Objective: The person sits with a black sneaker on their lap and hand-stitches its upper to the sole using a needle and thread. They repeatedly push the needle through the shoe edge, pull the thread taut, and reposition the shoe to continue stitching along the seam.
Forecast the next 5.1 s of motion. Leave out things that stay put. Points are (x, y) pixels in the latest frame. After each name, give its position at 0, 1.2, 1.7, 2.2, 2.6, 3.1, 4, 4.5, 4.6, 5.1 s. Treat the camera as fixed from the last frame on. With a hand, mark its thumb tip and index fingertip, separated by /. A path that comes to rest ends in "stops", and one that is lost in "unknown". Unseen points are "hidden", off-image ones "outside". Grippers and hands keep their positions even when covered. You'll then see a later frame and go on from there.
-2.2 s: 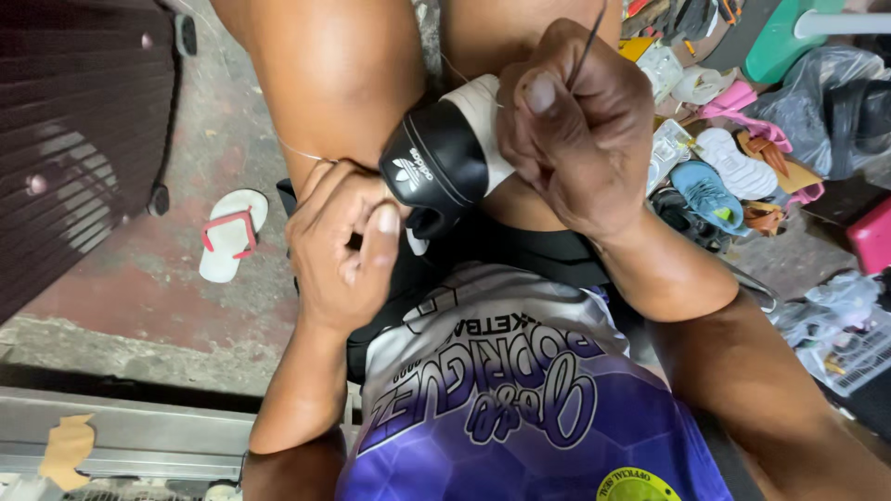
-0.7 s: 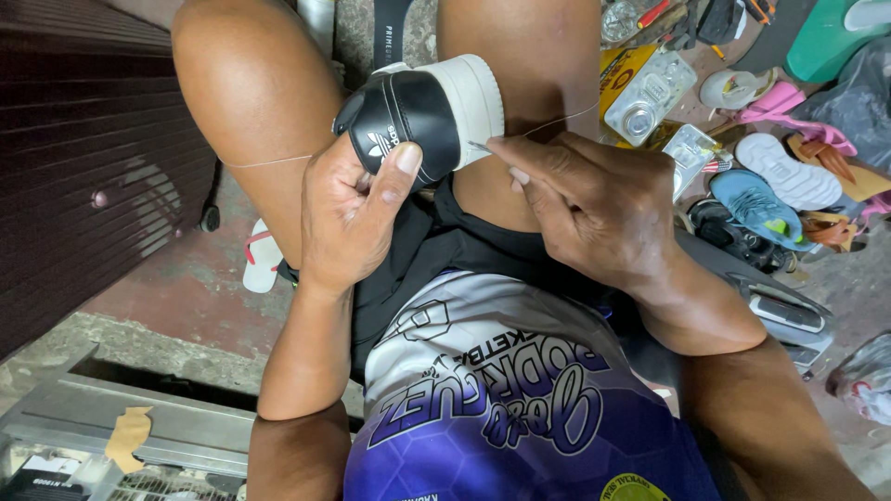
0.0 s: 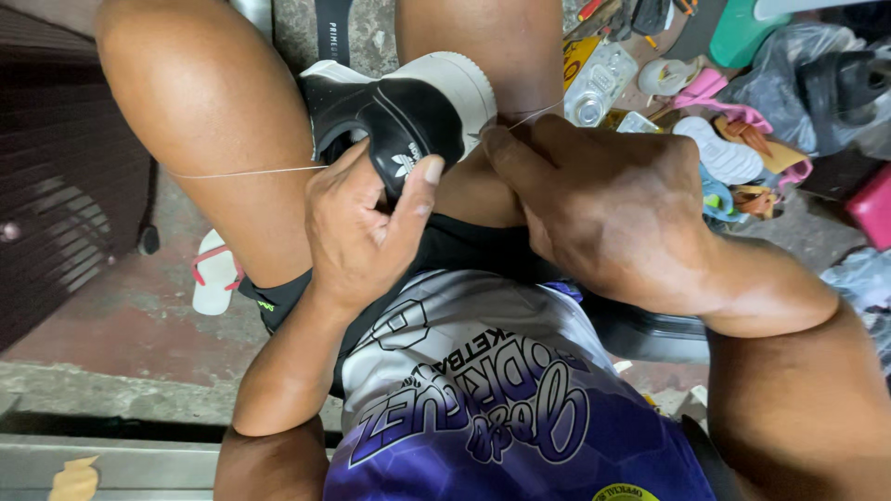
black sneaker with white sole: (401, 114) (391, 129) (389, 125) (400, 128) (403, 128) (403, 122) (403, 99) (423, 89) (423, 90) (394, 106)
wooden-handled stitching awl: hidden (531, 135) hidden hidden hidden (570, 106) (531, 174) (506, 218) (575, 141) (490, 177)
white sewing thread: (251, 173) (225, 244) (188, 179) (208, 165) (213, 173) (491, 129) (508, 130) (513, 127) (493, 132) (477, 165)
left hand: (433, 161)/(421, 174) (219, 261)/(220, 259) (348, 164)/(349, 171) (386, 172)/(385, 186) (379, 168)/(358, 180) (353, 185)/(369, 166) (496, 167)/(478, 141) (472, 145)/(469, 135) (441, 145)/(437, 132) (489, 187)/(466, 84)
right hand: (539, 188)/(498, 134) (494, 134)/(507, 134) (476, 165)/(466, 150) (479, 167)/(465, 152) (486, 168)/(475, 140) (564, 132)/(662, 101) (543, 150)/(609, 134) (505, 220)/(533, 132) (501, 210)/(512, 137) (472, 185)/(481, 161)

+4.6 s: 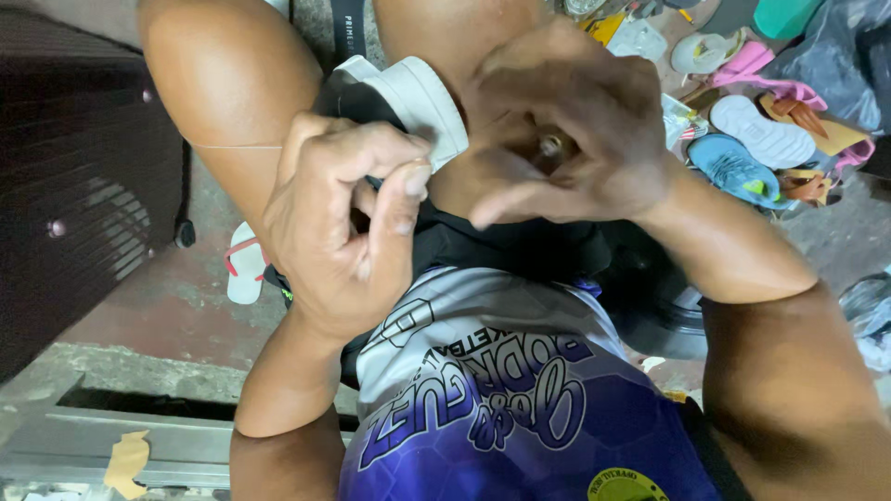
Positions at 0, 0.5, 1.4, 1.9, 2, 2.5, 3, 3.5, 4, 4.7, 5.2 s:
black sneaker with white sole: (393, 106) (365, 123) (365, 123) (349, 132) (341, 129) (362, 135) (357, 140) (336, 132) (339, 132) (381, 136) (370, 123)
wooden-handled stitching awl: (550, 146) (464, 186) (494, 172) (444, 151) (434, 149) (509, 156) (523, 130) (365, 198) hidden hidden hidden
white sewing thread: (432, 161) (430, 182) (280, 155) (280, 185) (272, 188) (233, 164) (466, 146) (233, 145) (224, 147) (546, 57) (361, 230)
left hand: (410, 159)/(402, 149) (466, 194)/(421, 106) (336, 180)/(298, 122) (197, 194)/(189, 262) (170, 202)/(171, 262) (358, 185)/(323, 178) (294, 184)/(283, 223) (355, 179)/(324, 191) (328, 180)/(306, 195) (390, 181)/(397, 174) (474, 267)/(488, 236)
right hand: (479, 216)/(488, 143) (448, 193)/(453, 171) (509, 157)/(487, 107) (398, 189)/(409, 112) (386, 186)/(401, 112) (512, 202)/(452, 53) (467, 153)/(503, 148) (343, 200)/(372, 200) (405, 96)/(444, 134) outside (522, 160)/(471, 81)

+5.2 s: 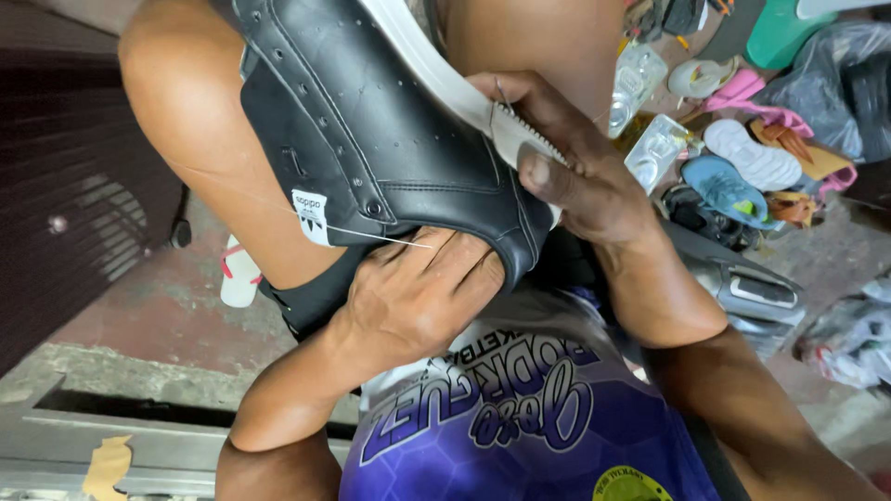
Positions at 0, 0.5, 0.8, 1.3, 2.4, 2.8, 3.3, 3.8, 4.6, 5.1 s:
black sneaker with white sole: (397, 132) (400, 150) (385, 145) (391, 106) (367, 68) (373, 61) (385, 77) (383, 75) (393, 89) (401, 78)
wooden-handled stitching awl: hidden hidden hidden (591, 123) (479, 151) (484, 146) (504, 143) (535, 146) (581, 150) (555, 149)
white sewing thread: (376, 237) (552, 123) (316, 223) (544, 173) (534, 104) (534, 104) (534, 104) (534, 104) (347, 224) (375, 131)
left hand: (485, 275)/(502, 246) (153, 353)/(141, 310) (351, 395)/(244, 322) (407, 156)/(390, 183) (379, 85)/(386, 121) (392, 92)/(398, 118) (457, 137)/(444, 135) (441, 156)/(423, 145) (235, 253)/(280, 265) (363, 135)/(381, 113)
right hand: (541, 172)/(489, 97) (595, 173)/(540, 112) (553, 154)/(503, 103) (586, 103)/(549, 94) (516, 162)/(482, 131) (518, 175)/(489, 132) (546, 194)/(516, 139) (499, 156)/(505, 148) (544, 140)/(555, 148) (523, 145)/(526, 140)

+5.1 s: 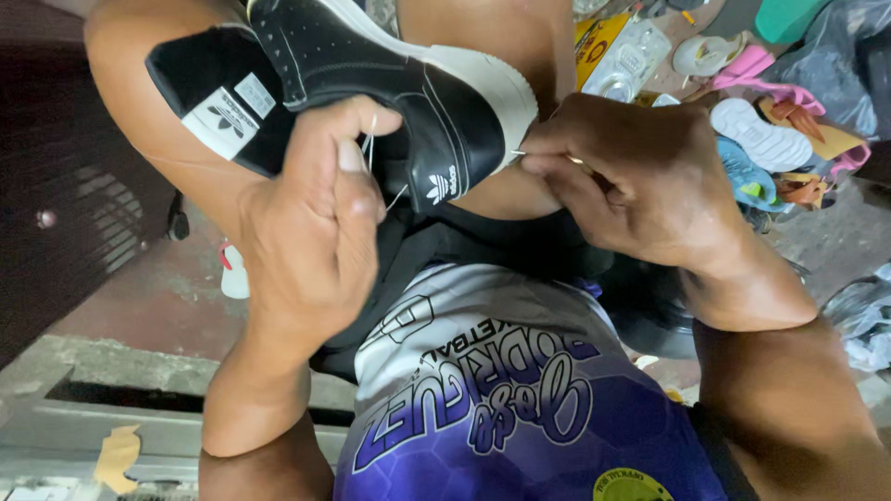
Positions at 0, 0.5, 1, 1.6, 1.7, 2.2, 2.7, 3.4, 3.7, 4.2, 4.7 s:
black sneaker with white sole: (397, 90) (408, 88) (408, 92) (397, 86) (383, 87) (377, 78) (344, 95) (344, 95) (344, 95) (344, 95) (365, 112)
wooden-handled stitching awl: (557, 159) hidden hidden (580, 118) (597, 123) (571, 161) (548, 194) (571, 197) (556, 197) (529, 196) (499, 196)
white sewing thread: (370, 150) (234, 146) (234, 146) (530, 126) (536, 131) (510, 148) (423, 186) (462, 196) (421, 190) (454, 199) (236, 140)
left hand: (359, 153)/(377, 129) (423, 140)/(429, 142) (406, 152)/(399, 149) (397, 130)/(395, 125) (363, 129)/(371, 109) (503, 166)/(501, 149) (404, 207)/(412, 110) (457, 210)/(413, 125) (476, 214)/(422, 117) (480, 222)/(390, 88) (307, 179)/(289, 170)
right hand: (524, 155)/(527, 151) (503, 149)/(514, 133) (513, 161)/(516, 149) (524, 137)/(632, 120) (571, 146)/(669, 116) (549, 176)/(625, 154) (492, 226)/(511, 203) (521, 209)/(530, 206) (466, 163)/(460, 152) (678, 84)/(663, 44) (446, 241)/(464, 134)

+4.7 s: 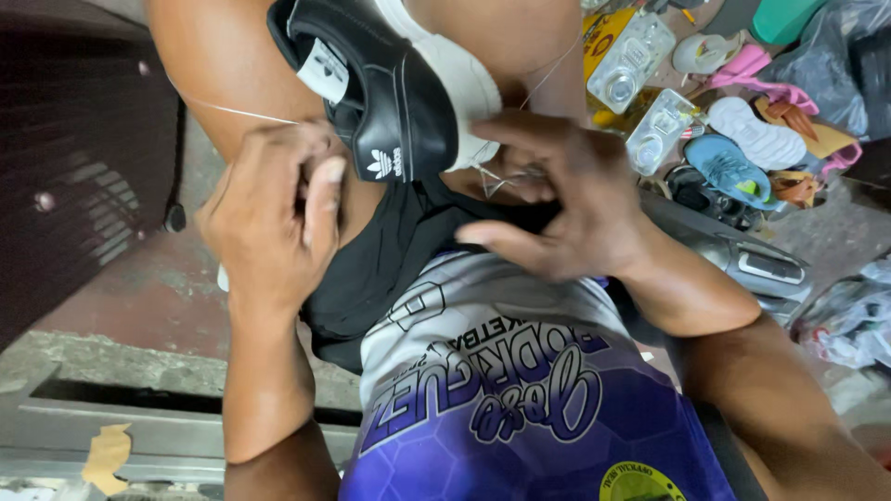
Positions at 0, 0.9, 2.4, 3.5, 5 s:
black sneaker with white sole: (397, 90) (386, 78) (422, 93) (395, 66) (396, 87)
wooden-handled stitching awl: (522, 177) (508, 169) (579, 172) (468, 144) (548, 116)
white sewing thread: (265, 117) (299, 193) (251, 123) (244, 118) (496, 82)
left hand: (329, 160)/(311, 151) (230, 204)/(251, 231) (421, 149)/(404, 144) (419, 145)/(429, 138) (349, 97)/(386, 93)
right hand: (468, 222)/(490, 115) (442, 185)/(467, 118) (536, 211)/(559, 66) (421, 108)/(453, 124) (496, 115)/(511, 55)

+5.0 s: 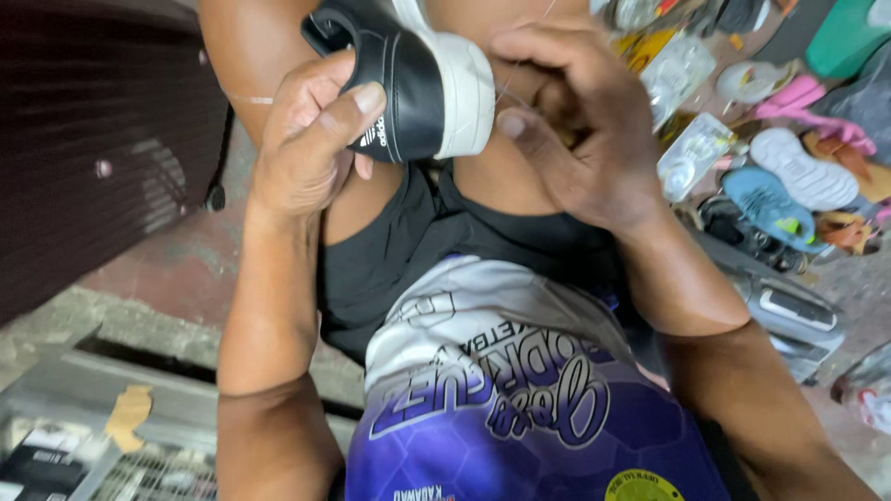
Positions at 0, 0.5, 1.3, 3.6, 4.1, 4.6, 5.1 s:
black sneaker with white sole: (418, 86) (424, 91) (443, 88) hidden (411, 79) (421, 82) (422, 71)
wooden-handled stitching awl: (557, 122) (567, 81) (611, 127) (530, 117) (496, 106) (506, 104) (552, 62)
white sewing thread: (508, 86) (498, 111) (511, 139) (485, 93) (393, 85) (309, 77) (233, 69)
left hand: (371, 91)/(408, 91) (403, 38)/(404, 87) (469, 73)/(437, 75) unknown
right hand: (507, 118)/(525, 61) (530, 108)/(538, 117) (619, 98)/(611, 139) (486, 120)/(501, 91) (436, 138)/(459, 69) (451, 131)/(471, 66) (539, 80)/(545, 81)

